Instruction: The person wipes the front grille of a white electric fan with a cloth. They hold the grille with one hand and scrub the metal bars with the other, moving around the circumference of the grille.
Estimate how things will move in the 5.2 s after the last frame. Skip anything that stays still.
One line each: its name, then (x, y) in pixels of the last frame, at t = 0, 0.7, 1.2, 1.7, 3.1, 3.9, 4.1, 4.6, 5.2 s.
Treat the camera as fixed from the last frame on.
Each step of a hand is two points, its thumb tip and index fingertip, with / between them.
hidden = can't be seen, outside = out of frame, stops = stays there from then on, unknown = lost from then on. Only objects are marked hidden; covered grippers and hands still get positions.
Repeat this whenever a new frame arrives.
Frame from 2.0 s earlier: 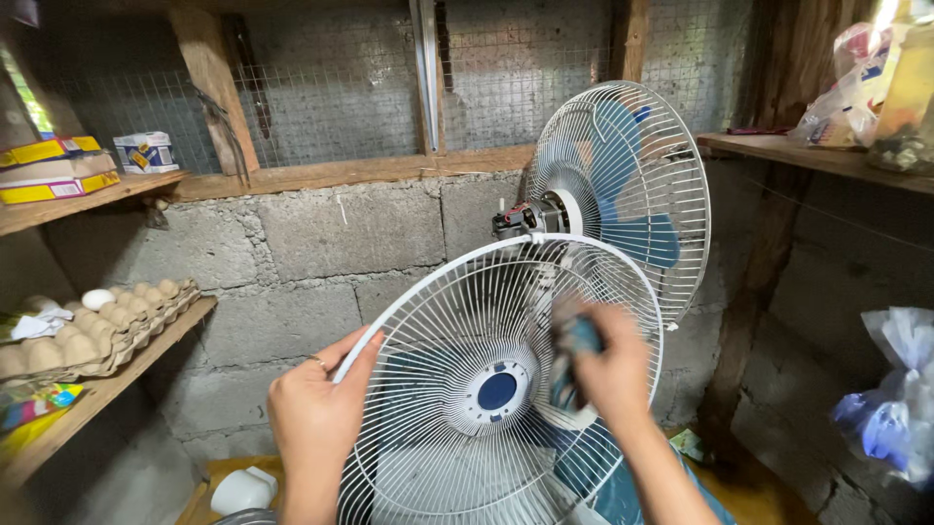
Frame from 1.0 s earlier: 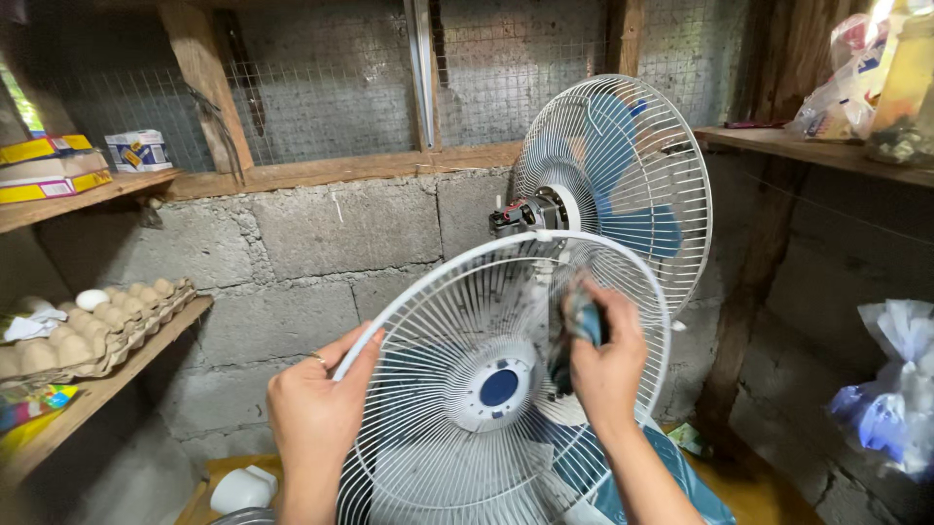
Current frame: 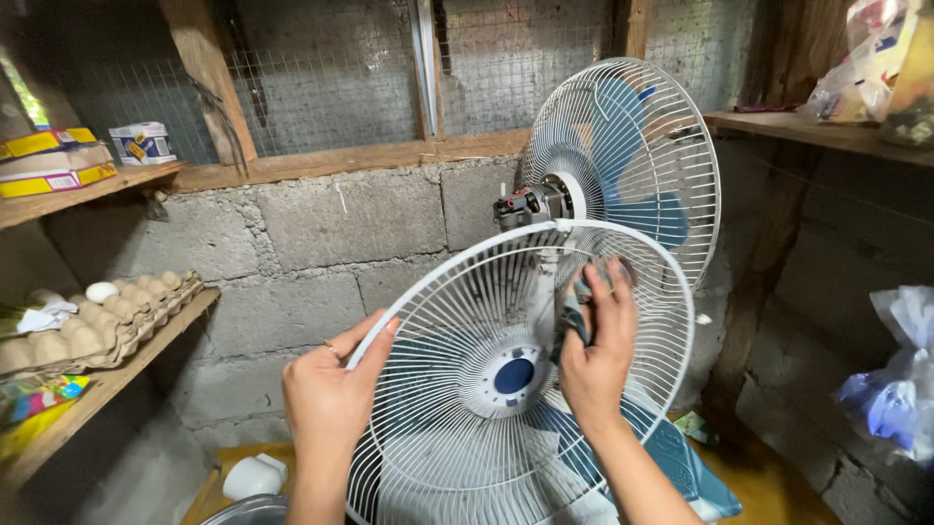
white wire fan grille with blue hub: (514, 376) (518, 377) (513, 372) (547, 379) (477, 380) (480, 381) (478, 381) (473, 379) (467, 381)
blue and beige cleaning cloth: (579, 306) (613, 311) (581, 335) (553, 346) (612, 307) (515, 366) (562, 298) (506, 344) (534, 336)
left hand: (388, 323)/(372, 311) (384, 332)/(369, 316) (380, 327)/(361, 324) (389, 332)/(382, 322) (352, 314)/(328, 307) (376, 308)/(361, 295) (360, 308)/(345, 299) (352, 311)/(334, 302) (340, 311)/(325, 303)
right hand: (583, 332)/(587, 288) (620, 316)/(616, 280) (584, 350)/(576, 308) (540, 350)/(549, 320) (619, 307)/(629, 255) (541, 351)/(532, 319) (569, 326)/(565, 285) (526, 351)/(510, 311) (555, 341)/(538, 310)

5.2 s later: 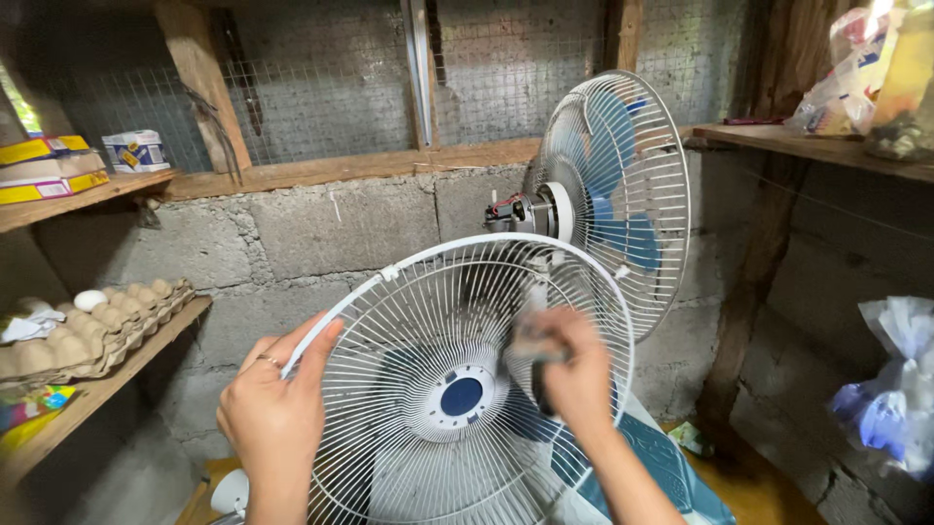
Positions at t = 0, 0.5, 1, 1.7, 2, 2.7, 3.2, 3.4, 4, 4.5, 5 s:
white wire fan grille with blue hub: (461, 395) (469, 395) (472, 393) (470, 393) (466, 391) (472, 394) (481, 395) (475, 396) (470, 381) (512, 397) (497, 391)
blue and beige cleaning cloth: (531, 350) (554, 316) (532, 325) (565, 322) (530, 395) (587, 341) (536, 344) (506, 400) (528, 390) (568, 343) (565, 369)
left hand: (334, 322)/(320, 314) (339, 325)/(323, 316) (345, 323)/(331, 313) (335, 327)/(320, 314) (345, 326)/(330, 313) (343, 328)/(326, 314) (362, 328)/(345, 312) (364, 329)/(348, 310) (351, 325)/(341, 319) (408, 326)/(402, 303) (391, 323)/(380, 303)
right hand: (552, 355)/(535, 324) (559, 345)/(558, 298) (544, 348)/(539, 315) (566, 344)/(567, 311) (543, 380)/(537, 351) (594, 351)/(602, 316) (548, 346)/(546, 321) (520, 403)/(491, 377) (536, 395)/(514, 372) (585, 350)/(581, 323) (584, 373)/(578, 345)

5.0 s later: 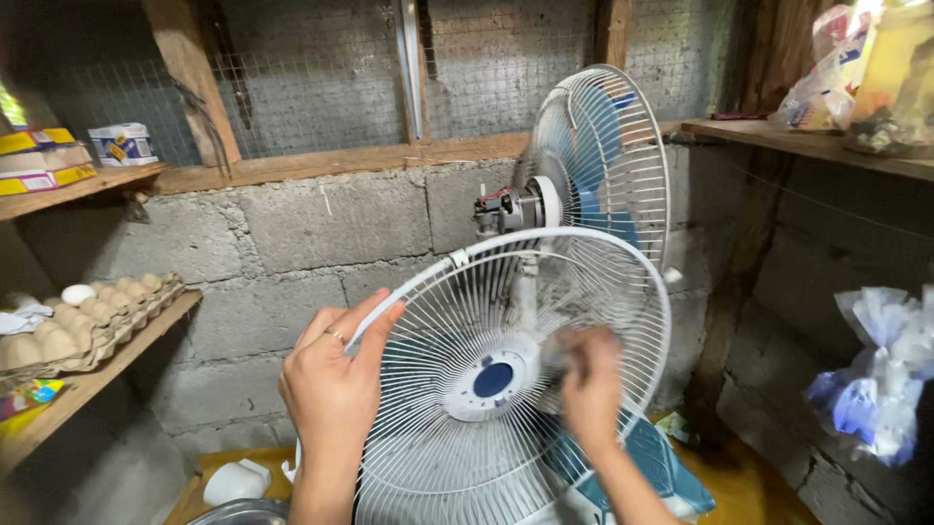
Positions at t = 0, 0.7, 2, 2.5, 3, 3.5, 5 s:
white wire fan grille with blue hub: (493, 379) (488, 385) (451, 394) (417, 432) (360, 255) (255, 221) (417, 396)
blue and beige cleaning cloth: (560, 359) (525, 333) (581, 287) (539, 369) (499, 286) (409, 257) (355, 367)
left hand: (389, 312)/(379, 292) (387, 313)/(373, 295) (625, 405)/(529, 294) (577, 422)/(499, 349) (434, 339)/(403, 329) (316, 229)/(288, 230) (292, 348)/(306, 367)
right hand: (579, 362)/(573, 335) (541, 361)/(532, 322) (604, 289)/(594, 256) (545, 326)/(543, 333) (505, 241)/(506, 246) (416, 200)/(411, 208) (393, 401)/(362, 352)

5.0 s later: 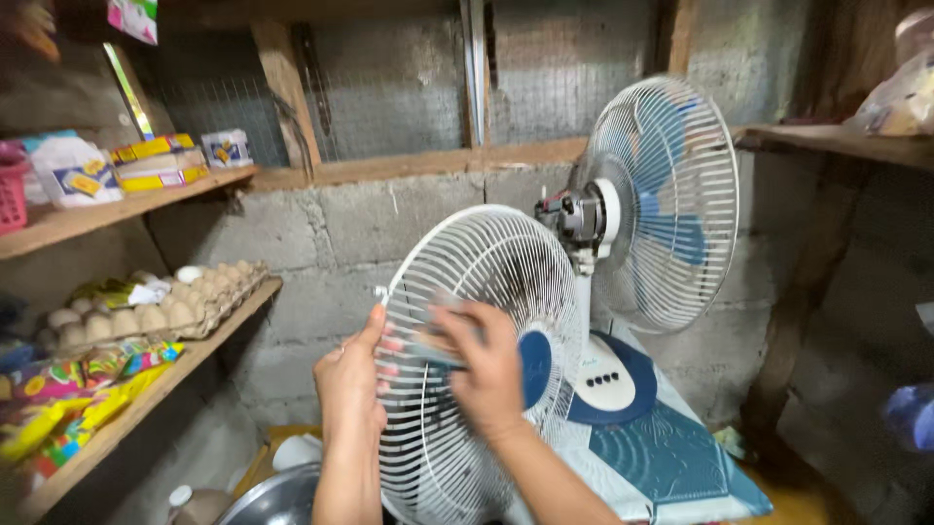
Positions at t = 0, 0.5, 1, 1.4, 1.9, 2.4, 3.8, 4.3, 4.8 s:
white wire fan grille with blue hub: (489, 367) (485, 367) (519, 389) (530, 390) (528, 399) (538, 396) (486, 375) (533, 404) (517, 401)
blue and beige cleaning cloth: (435, 335) (565, 327) (586, 325) (533, 342) (568, 343) (492, 314) (502, 297) (483, 301) (517, 244)
left hand: (376, 318)/(386, 336) (388, 318)/(405, 339) (415, 322)/(433, 337) (436, 323)/(450, 323) (451, 316)/(460, 318) (465, 317)/(480, 313) (442, 317)/(457, 314) (467, 322)/(483, 326) (462, 321)/(465, 319)
right hand: (467, 371)/(443, 320) (576, 323)/(584, 294) (601, 296)/(597, 271) (559, 366)/(532, 309) (576, 350)/(563, 322) (500, 327)/(483, 302) (512, 318)/(504, 289) (497, 317)/(486, 297) (494, 271)/(481, 256)

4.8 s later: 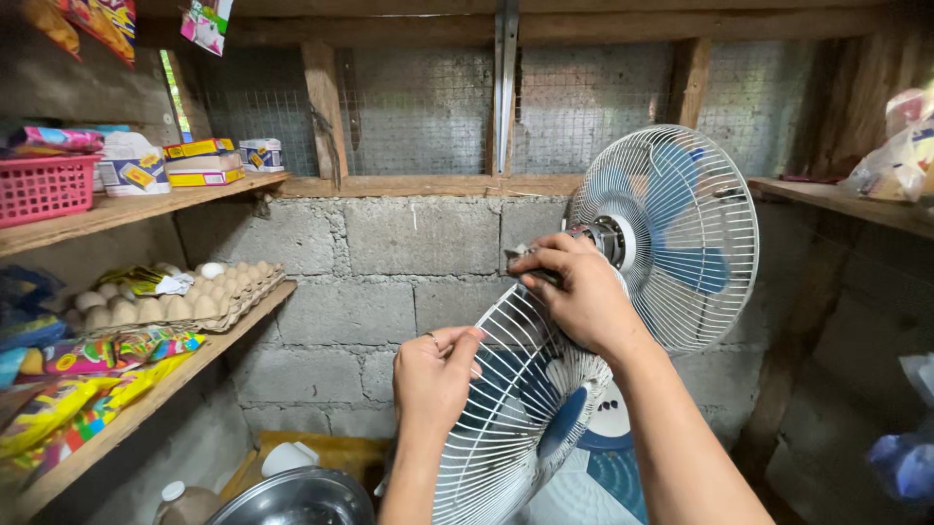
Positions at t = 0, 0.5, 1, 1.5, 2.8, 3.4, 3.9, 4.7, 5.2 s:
white wire fan grille with blue hub: (525, 408) (545, 404) (552, 400) (542, 358) (520, 381) (572, 387) (530, 376) (543, 381) (523, 384)
blue and beige cleaning cloth: (534, 267) (551, 253) (551, 287) (651, 291) (564, 319) (479, 302) (475, 300) (493, 329) (519, 318)
left hand: (476, 334)/(479, 332) (449, 338)/(459, 342) (466, 330)/(465, 357) (418, 315)/(425, 343) (511, 307)/(491, 348) (472, 324)/(467, 367) (457, 326)/(463, 371) (453, 329)/(447, 373) (419, 338)/(413, 380)
right hand: (511, 289)/(500, 275) (545, 272)/(541, 244) (556, 304)/(553, 274) (654, 272)/(663, 251) (570, 310)/(571, 287) (502, 329)/(486, 289) (509, 337)/(494, 282) (510, 337)/(496, 313) (546, 334)/(540, 296)

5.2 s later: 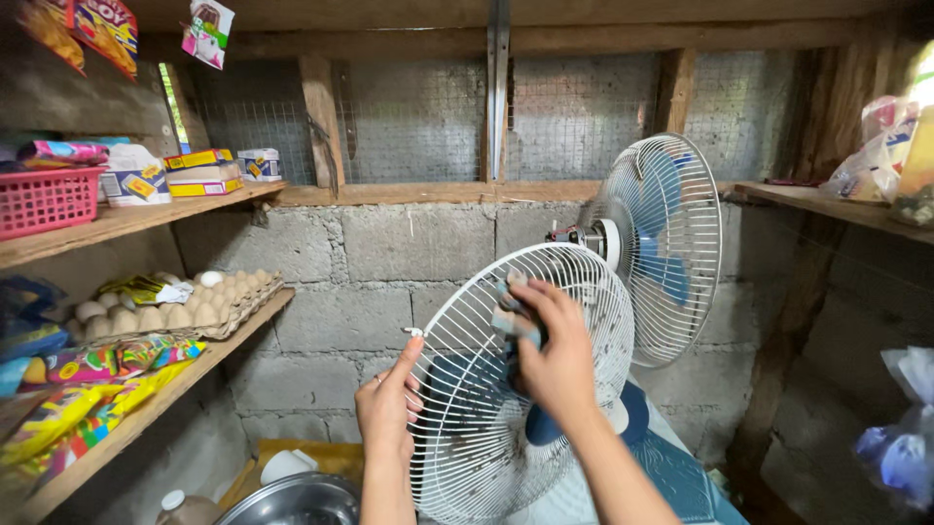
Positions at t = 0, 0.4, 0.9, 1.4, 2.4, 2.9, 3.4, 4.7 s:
white wire fan grille with blue hub: (518, 386) (512, 386) (507, 380) (494, 388) (495, 405) (502, 410) (513, 407) (536, 417)
blue and beige cleaning cloth: (514, 321) (503, 320) (491, 318) (530, 357) (518, 363) (528, 354) (533, 325) (523, 315)
left hand: (415, 343)/(409, 384) (417, 342)/(416, 380) (419, 337)/(420, 379) (430, 330)/(439, 365) (452, 329)/(464, 326) (470, 355)/(465, 315) (483, 356)/(488, 317) (511, 346)/(515, 348)
right hand: (540, 337)/(534, 299) (526, 343)/(524, 295) (522, 354)/(512, 304) (544, 373)/(539, 332) (529, 377)/(524, 345) (537, 350)/(519, 317) (530, 330)/(527, 306) (531, 332)/(530, 300)

